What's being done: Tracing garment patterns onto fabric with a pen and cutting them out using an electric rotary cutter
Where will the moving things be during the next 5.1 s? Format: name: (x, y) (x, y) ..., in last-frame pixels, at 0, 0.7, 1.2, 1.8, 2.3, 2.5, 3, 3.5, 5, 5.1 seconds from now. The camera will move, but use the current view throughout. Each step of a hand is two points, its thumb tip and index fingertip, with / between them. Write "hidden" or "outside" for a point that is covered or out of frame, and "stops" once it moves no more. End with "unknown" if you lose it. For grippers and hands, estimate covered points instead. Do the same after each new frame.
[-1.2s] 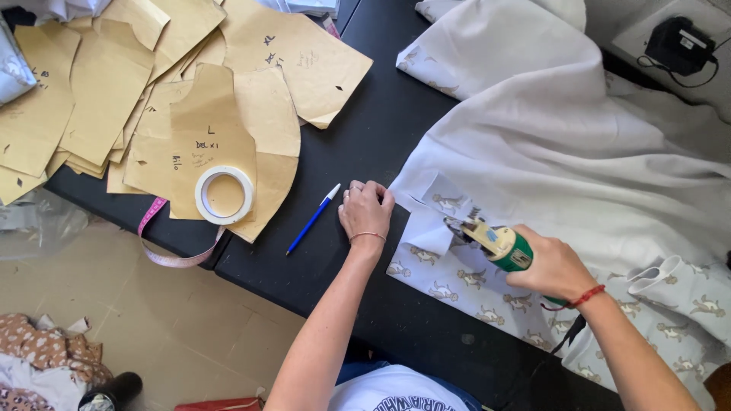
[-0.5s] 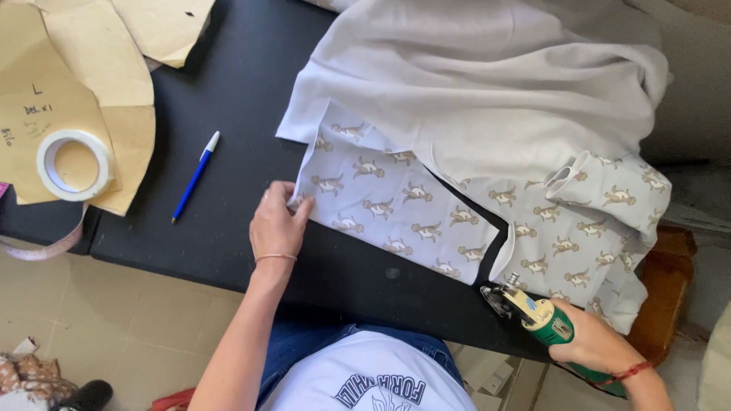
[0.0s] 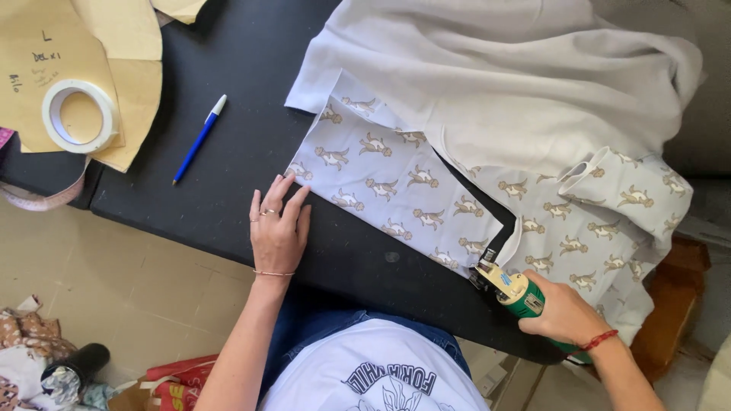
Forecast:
green electric rotary cutter: (517, 293) (491, 279) (470, 269) (432, 253) (408, 239) (395, 232) (366, 216) (357, 229) (319, 153) (320, 156)
thin printed fabric scrap strip: hidden hidden hidden hidden hidden hidden hidden (316, 189) (310, 192) (294, 187)
left hand: (306, 202)/(308, 188) (301, 200)/(308, 188) (299, 199)/(304, 188) (327, 212)/(334, 208) (295, 177)/(296, 182) (294, 178)/(295, 180) (286, 178)/(285, 182) (268, 167)/(270, 167) (267, 154)/(269, 160) (242, 144)/(247, 150)
right hand: (525, 326)/(518, 292) (499, 311)/(492, 276) (476, 301)/(472, 265) (437, 284)/(438, 253) (412, 270)/(413, 232) (398, 263)/(403, 232) (365, 243)/(375, 202) (345, 254)/(361, 228) (298, 179)/(327, 150) (308, 186)/(328, 151)

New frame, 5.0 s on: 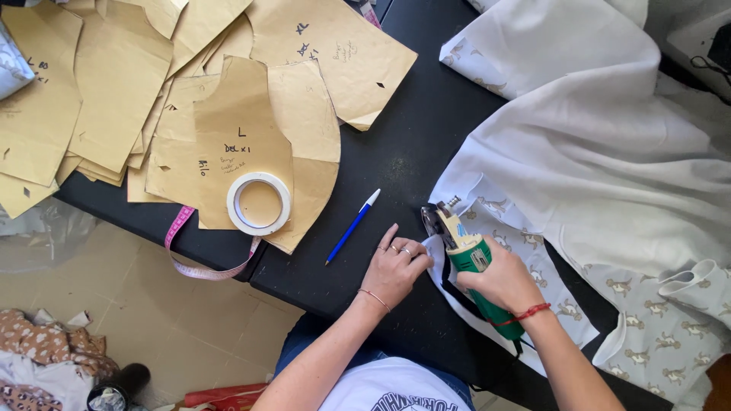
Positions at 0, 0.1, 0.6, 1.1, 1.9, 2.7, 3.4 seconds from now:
green electric rotary cutter: (468, 257) (468, 259) (620, 367) (643, 367) (540, 239) (515, 236) (480, 244)
dinosaur-print fabric garment piece: (520, 263) (520, 263) (511, 278) (494, 307) (487, 328) stops
thin printed fabric scrap strip: (439, 280) (429, 277) (409, 266) stops
left hand: (427, 257)/(426, 262) (413, 251)/(414, 255) (513, 376)/(522, 361) (519, 387)/(530, 393) (477, 302)/(479, 258) (479, 291)/(486, 277) (482, 295)/(485, 273)
right hand: (454, 282)/(469, 250) (461, 289)/(471, 252) (591, 372)/(613, 355) (631, 391)/(642, 352) (576, 260)/(557, 235) (547, 256)/(524, 229) (512, 266)/(488, 234)

